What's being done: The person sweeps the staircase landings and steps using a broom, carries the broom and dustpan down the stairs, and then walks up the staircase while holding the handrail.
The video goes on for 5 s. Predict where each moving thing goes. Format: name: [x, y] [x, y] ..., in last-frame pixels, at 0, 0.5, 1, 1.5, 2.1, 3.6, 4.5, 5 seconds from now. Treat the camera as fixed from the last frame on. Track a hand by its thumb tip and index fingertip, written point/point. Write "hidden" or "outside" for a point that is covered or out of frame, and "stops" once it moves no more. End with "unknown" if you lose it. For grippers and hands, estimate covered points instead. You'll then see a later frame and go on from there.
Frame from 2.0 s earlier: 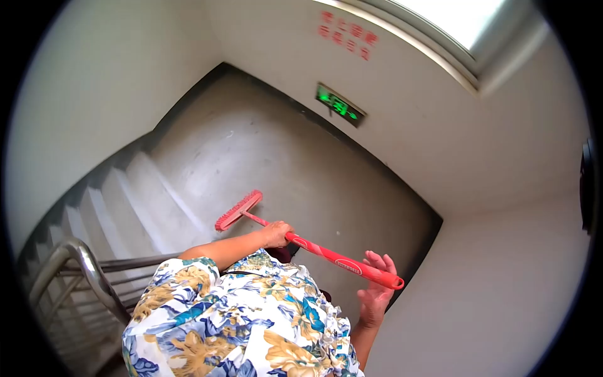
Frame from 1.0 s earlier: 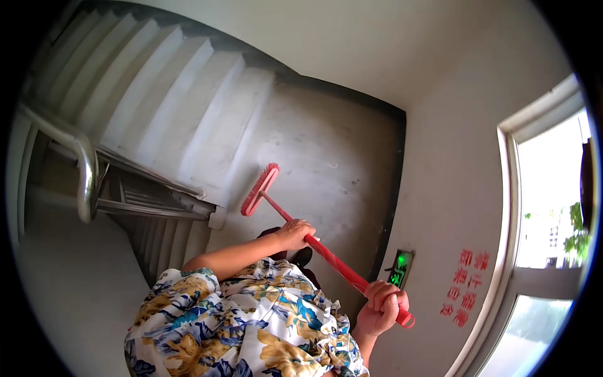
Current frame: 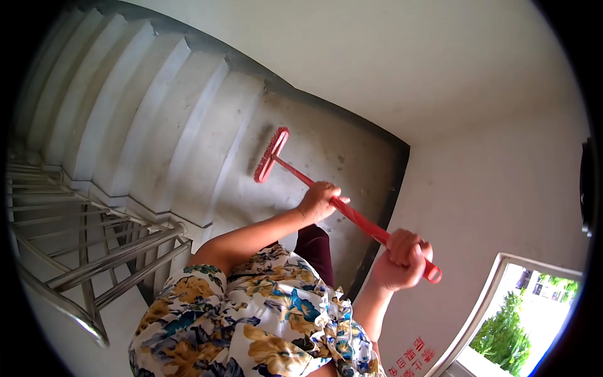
red broom: [334, 202] [317, 146] [337, 151] [311, 151] [360, 163] [317, 126] [369, 133] [371, 169]
left hand: [347, 201]/[331, 199] [324, 144]/[317, 142] [359, 176]/[361, 173] [343, 168]/[335, 168] [383, 190]/[383, 186] [342, 156]/[340, 155] [390, 170]/[379, 162] [376, 206]/[369, 199]
right hand: [417, 249]/[410, 263] [372, 173]/[366, 184] [416, 237]/[407, 237] [408, 229]/[400, 234] [432, 284]/[418, 288] [403, 243]/[394, 245] [428, 253]/[416, 251] [393, 265]/[386, 259]

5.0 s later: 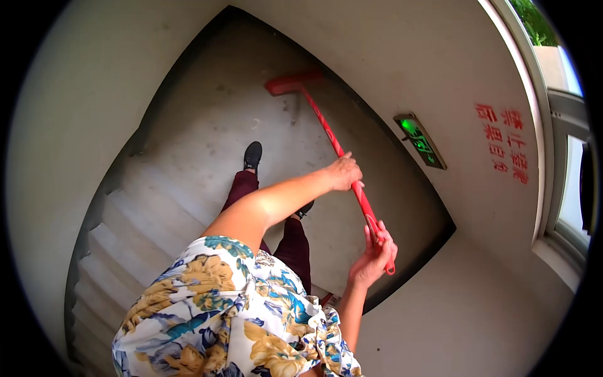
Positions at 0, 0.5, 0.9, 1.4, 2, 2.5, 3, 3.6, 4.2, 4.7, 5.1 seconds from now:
red broom: [339, 152] [365, 205] [292, 156] [342, 198] [214, 169] [247, 195] [285, 187] [327, 189] [282, 147] [322, 167] [355, 222]
left hand: [360, 186]/[351, 182] [386, 241]/[374, 238] [325, 174]/[314, 175] [381, 226]/[368, 223] [227, 156]/[219, 161] [257, 181]/[252, 187] [334, 183]/[324, 191] [368, 198]/[361, 198] [284, 141]/[274, 141] [333, 201]/[325, 193] [355, 259]/[350, 251]
right hand: [392, 242]/[382, 238] [426, 307]/[413, 306] [364, 230]/[354, 230] [425, 291]/[413, 290] [261, 198]/[264, 201] [295, 218]/[295, 224] [406, 238]/[403, 243] [421, 255]/[414, 260] [328, 194]/[324, 198] [373, 264]/[366, 264] [394, 332]/[383, 333]

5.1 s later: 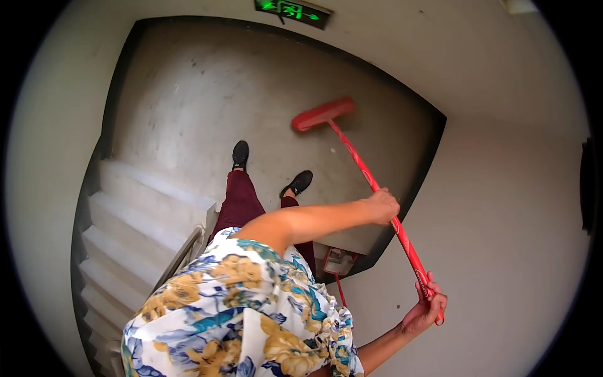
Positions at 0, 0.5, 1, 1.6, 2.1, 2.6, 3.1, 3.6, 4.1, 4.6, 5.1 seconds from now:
red broom: [373, 184] [300, 167] [369, 171] [295, 139] [346, 167] [295, 156] [350, 168] [293, 146] [319, 126] [345, 121] [340, 139]
left hand: [391, 221]/[384, 214] [302, 166]/[292, 167] [391, 210]/[385, 201] [299, 138]/[288, 137] [363, 203]/[356, 197] [291, 154]/[284, 152] [371, 195]/[365, 191] [292, 145]/[283, 139] [313, 126]/[317, 122] [341, 119]/[342, 115] [336, 139]/[336, 136]
right hand: [440, 296]/[430, 298] [351, 211]/[346, 216] [451, 285]/[443, 289] [350, 180]/[344, 182] [413, 277]/[406, 276] [342, 199]/[339, 201] [424, 250]/[415, 254] [355, 176]/[349, 178] [385, 173]/[375, 177] [411, 192]/[404, 194] [406, 224]/[401, 229]

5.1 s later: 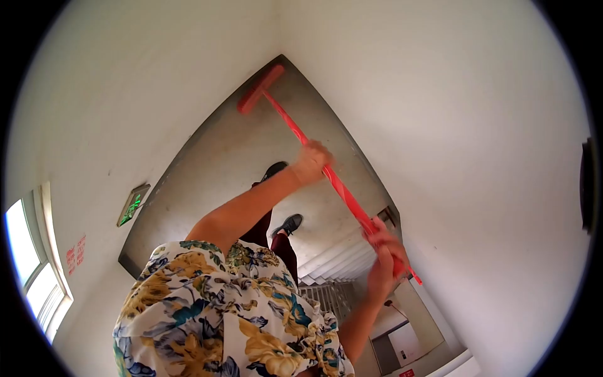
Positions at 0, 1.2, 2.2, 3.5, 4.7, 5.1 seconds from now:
red broom: [327, 170] [279, 188] [300, 177] [294, 199] [382, 254] [350, 266]
left hand: [324, 171]/[324, 168] [279, 181]/[276, 181] [299, 174]/[293, 172] [289, 196]/[280, 194] [393, 264]/[390, 259] [380, 297]/[376, 291]
right hand: [385, 245]/[380, 249] [314, 239]/[315, 241] [349, 228]/[345, 231] [338, 236]/[336, 238] [396, 299]/[418, 290] [340, 256]/[331, 246]

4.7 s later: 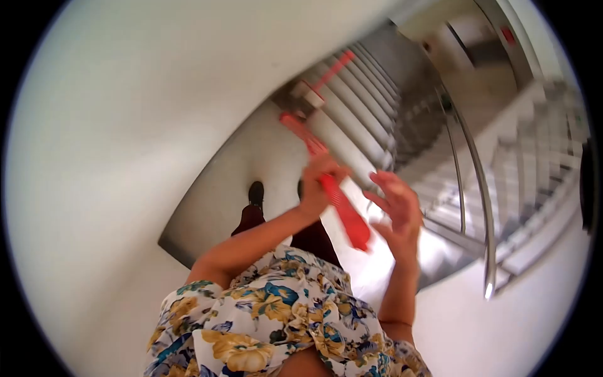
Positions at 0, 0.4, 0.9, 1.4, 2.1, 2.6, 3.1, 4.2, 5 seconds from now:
red broom: [326, 179] [329, 207] [367, 234] [350, 230] [291, 179] [325, 222] [319, 219] [374, 219] [347, 218]
left hand: [349, 174]/[339, 174] [358, 227]/[349, 226] [366, 251]/[364, 246] [349, 240]/[348, 240] [312, 192]/[296, 205] [317, 229]/[308, 233] [340, 231]/[328, 227] [316, 213]/[331, 193] [118, 104]/[103, 78]
right hand: [370, 222]/[387, 187] [329, 195]/[316, 195] [364, 226]/[364, 230] [352, 221]/[352, 224] [278, 164]/[279, 167] [319, 212]/[317, 215] [308, 210]/[308, 214] [375, 205]/[374, 209] [348, 206]/[344, 208]

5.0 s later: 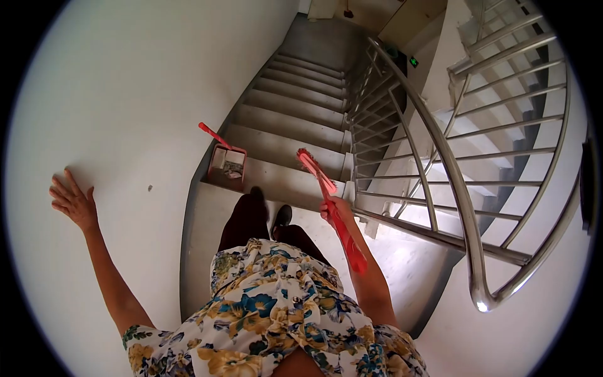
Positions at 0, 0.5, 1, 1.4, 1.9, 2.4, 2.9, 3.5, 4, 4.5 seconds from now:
red broom: [332, 207] [325, 206] [292, 183] [219, 175] [137, 189] [139, 207] [118, 213] [109, 174] [102, 173] [86, 171]
red long-handled dustpan: [228, 165] [228, 165] [228, 165] [228, 165] [228, 165] [228, 165] [228, 165] [254, 80] [262, 89] [309, 110]
left hand: [88, 184]/[67, 169] [58, 188]/[36, 176] [161, 194]/[144, 171] [222, 160]/[225, 168] [102, 179]/[115, 197] [108, 196]/[123, 207] [87, 196]/[102, 211] [49, 156]/[69, 186] unknown
right hand: [328, 196]/[325, 199] [316, 189]/[314, 195] [283, 167]/[283, 169] [241, 160]/[237, 162] [315, 194]/[313, 191] [323, 193]/[323, 190] [263, 141]/[265, 129] [282, 48]/[291, 51] [359, 44]/[362, 56] [388, 94]/[389, 105]

